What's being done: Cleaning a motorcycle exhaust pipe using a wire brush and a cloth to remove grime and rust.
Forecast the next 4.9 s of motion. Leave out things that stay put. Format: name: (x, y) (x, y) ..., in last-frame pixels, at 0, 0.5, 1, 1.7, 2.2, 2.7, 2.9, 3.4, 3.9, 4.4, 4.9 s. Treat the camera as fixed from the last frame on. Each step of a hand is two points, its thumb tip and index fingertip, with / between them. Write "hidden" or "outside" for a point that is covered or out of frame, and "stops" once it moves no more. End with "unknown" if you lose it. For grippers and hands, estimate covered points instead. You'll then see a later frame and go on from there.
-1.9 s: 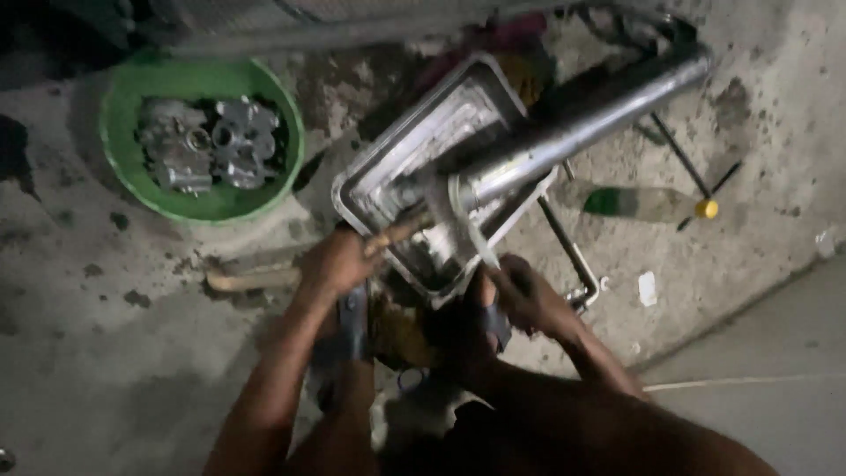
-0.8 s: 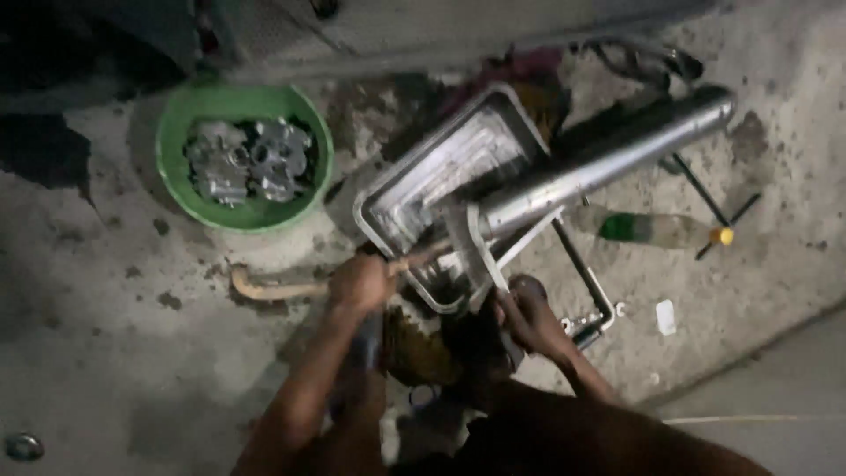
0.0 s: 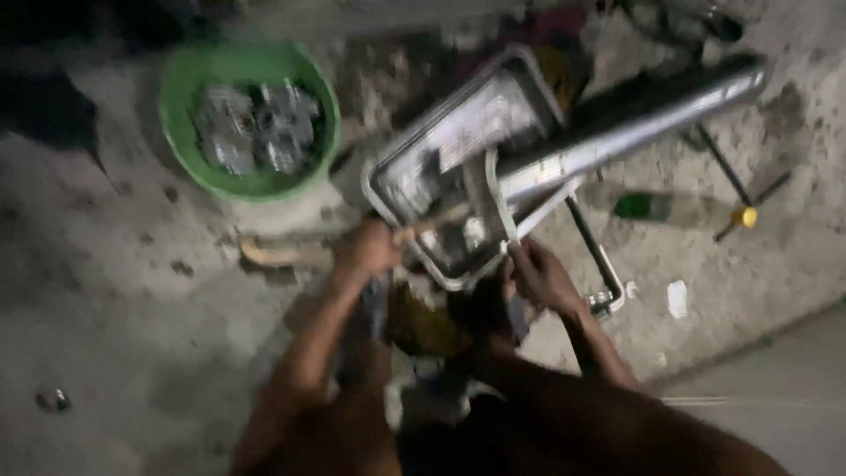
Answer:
silver exhaust pipe with rusty curved header: (518, 180) (515, 194) (509, 196) (506, 194) (510, 185) (518, 180) (516, 182) (503, 190) (509, 196) (510, 194) (517, 186)
white-handled wire brush: (502, 205) (497, 238) (542, 199) (536, 201) (585, 175) (546, 210) (571, 182) (530, 205) (461, 233) (479, 237) (477, 237)
left hand: (399, 242)/(381, 243) (400, 253)/(383, 258) (397, 250)/(380, 258) (395, 255)/(378, 257) (399, 252)/(379, 258) (401, 248)/(385, 251) (403, 243)/(387, 247) (404, 243)/(387, 261) (403, 260)/(388, 265) (407, 249)/(396, 253) (410, 248)/(392, 251)
right hand: (513, 239)/(516, 262) (517, 266)/(519, 286) (546, 238)/(544, 255) (543, 235)/(536, 253) (567, 218)/(560, 231) (542, 250)/(538, 265) (561, 231)/(552, 247) (538, 241)/(531, 261) (483, 275)/(490, 283) (499, 283)/(503, 289) (487, 281)/(497, 286)

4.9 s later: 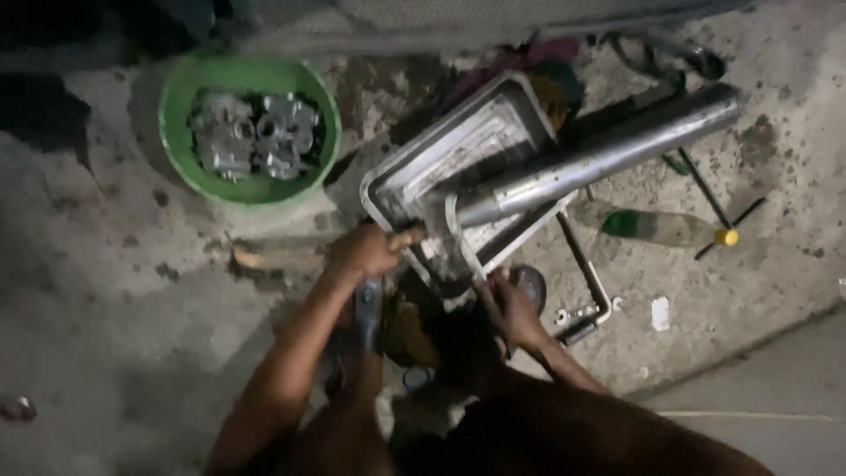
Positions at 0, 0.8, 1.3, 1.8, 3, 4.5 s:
white-handled wire brush: (465, 247) (462, 258) (465, 252) (435, 235) (482, 231) (463, 216)
left hand: (400, 257)/(381, 260) (395, 264)/(383, 258) (399, 264)/(375, 267) (391, 258)/(375, 266) (382, 265)/(355, 288) (390, 272)/(380, 269)
right hand: (474, 290)/(484, 296) (480, 303)/(484, 302) (479, 290)/(483, 297) (458, 278)/(465, 286) (499, 278)/(483, 293) (479, 252)/(477, 266)

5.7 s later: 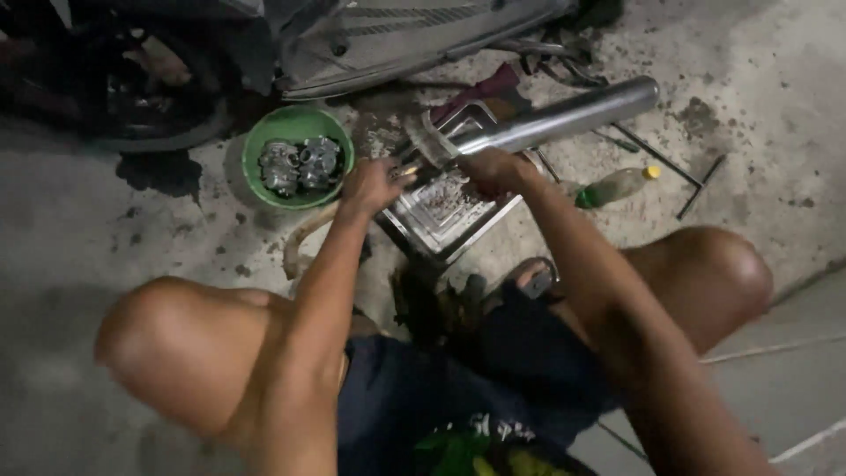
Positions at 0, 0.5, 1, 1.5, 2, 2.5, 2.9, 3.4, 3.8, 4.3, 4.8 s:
silver exhaust pipe with rusty curved header: (473, 145) (457, 171) (437, 165) (433, 171) (445, 173) (450, 166) (447, 171) (447, 174) (445, 173) (437, 176) (436, 185)
white-handled wire brush: (444, 147) (426, 177) (421, 190) (410, 185) (429, 199) (430, 186) (425, 195) (422, 200) (420, 184) (422, 208) (414, 198)
left hand: (407, 179)/(393, 175) (395, 211)/(383, 213) (383, 208)/(376, 211) (381, 217)/(375, 217) (387, 217)/(380, 212) (391, 216)/(384, 218) (394, 218)/(386, 217) (393, 223)/(384, 227) (389, 221)/(384, 227) stops
right hand: (464, 179)/(478, 193) (441, 195)/(443, 217) (432, 209)/(437, 229) (422, 200)/(436, 227) (442, 208)/(453, 233) (445, 214)/(455, 226) (439, 209)/(448, 226) (443, 235)/(448, 236) (440, 219)/(449, 218) (436, 211)/(448, 240) (439, 234)/(449, 230)

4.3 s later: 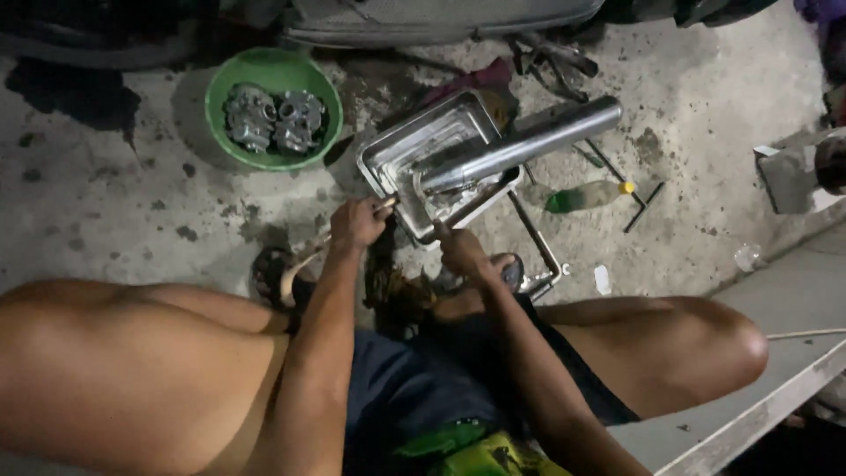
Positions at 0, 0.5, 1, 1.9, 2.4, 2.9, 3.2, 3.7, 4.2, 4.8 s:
silver exhaust pipe with rusty curved header: (453, 177) (449, 186) (450, 174) (454, 179) (452, 169) (445, 171) (443, 175) (443, 180) (443, 182) (435, 190)
white-handled wire brush: (426, 204) (419, 191) (428, 194) (468, 198) (471, 171) (454, 174) (456, 169) (429, 189) (445, 187) (447, 202)
left hand: (387, 205)/(377, 208) (384, 209)/(373, 212) (384, 210)/(378, 208) (384, 211)/(372, 208) (370, 202)/(363, 203) (371, 205)/(367, 212) (377, 212)/(366, 212) (380, 213)/(371, 219) (378, 224)/(372, 230) (373, 223)/(369, 227)
right hand: (439, 212)/(442, 243) (434, 235)/(445, 233) (446, 231)/(442, 223) (480, 212)/(485, 242) (481, 195)/(477, 225) (465, 196)/(463, 226) (463, 194)/(460, 221) (438, 205)/(443, 238) (460, 242)/(471, 234) (465, 228)/(473, 235)

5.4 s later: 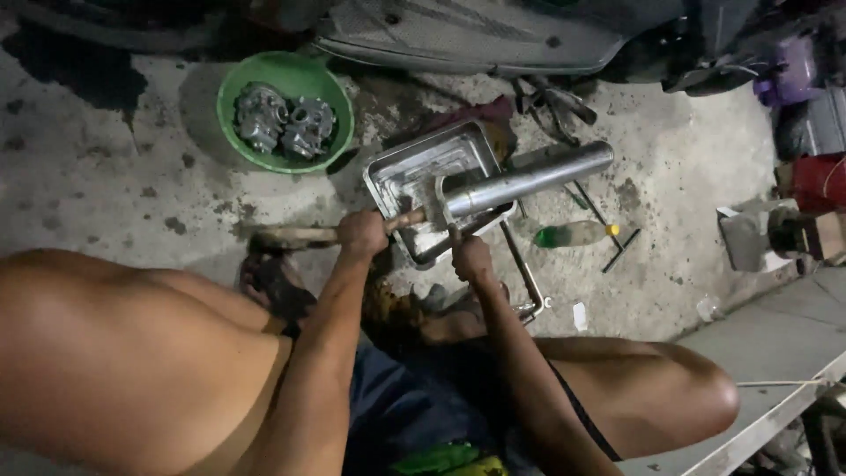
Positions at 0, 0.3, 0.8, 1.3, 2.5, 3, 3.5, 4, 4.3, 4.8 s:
silver exhaust pipe with rusty curved header: (442, 210) (435, 211) (438, 213) (437, 212) (434, 214) (427, 215) (430, 211) (427, 209) (430, 215) (429, 194)
white-handled wire brush: (447, 212) (448, 215) (443, 213) (444, 220) (432, 211) (443, 231) (438, 213) (440, 221) (440, 224) (441, 210)
right hand: (457, 241)/(459, 249) (465, 261)/(466, 245) (453, 243)/(452, 266) (452, 258)/(460, 250) (450, 239)/(442, 243) (457, 241)/(458, 267) (447, 230)/(448, 259) (457, 246)/(456, 266) (454, 247)/(452, 263) (457, 236)/(456, 257)

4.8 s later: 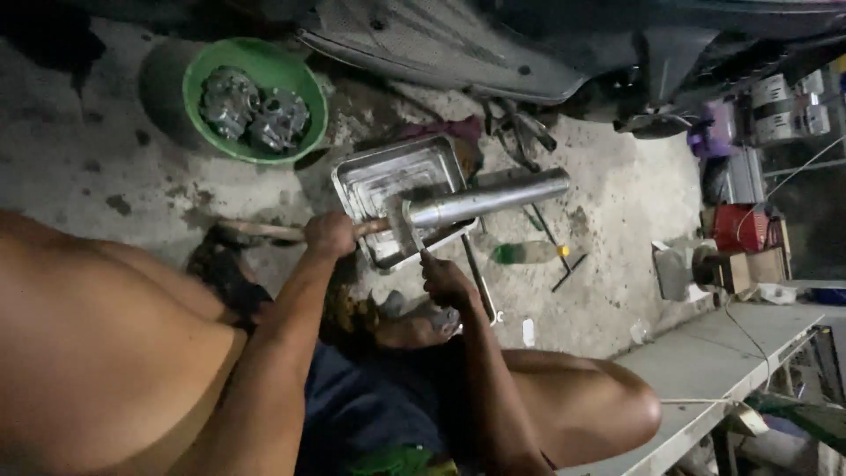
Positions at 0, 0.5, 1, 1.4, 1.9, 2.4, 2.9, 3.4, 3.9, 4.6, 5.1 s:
silver exhaust pipe with rusty curved header: (403, 218) (419, 234) (411, 233) (412, 234) (408, 236) (406, 230) (407, 239) (407, 237) (409, 239) stops
white-handled wire brush: (414, 234) (423, 238) (422, 247) (417, 249) (407, 236) (405, 245) (399, 240) (408, 252) (422, 239) (420, 247) (421, 254)
left hand: (347, 248)/(343, 245) (358, 256)/(348, 256) (356, 249)/(345, 248) (365, 250)/(348, 254) (355, 258)/(346, 255) (371, 240)/(345, 255) (369, 250)/(349, 256) (353, 257)/(344, 259) stops
right hand: (428, 260)/(425, 281) (426, 263)/(419, 287) (436, 273)/(429, 296) (423, 272)/(420, 295) (417, 262)/(410, 284) (415, 267)/(412, 291) (410, 262)/(406, 289) (417, 269)/(415, 295) (427, 262)/(425, 281) (431, 265)/(425, 287) (429, 277)/(424, 291)

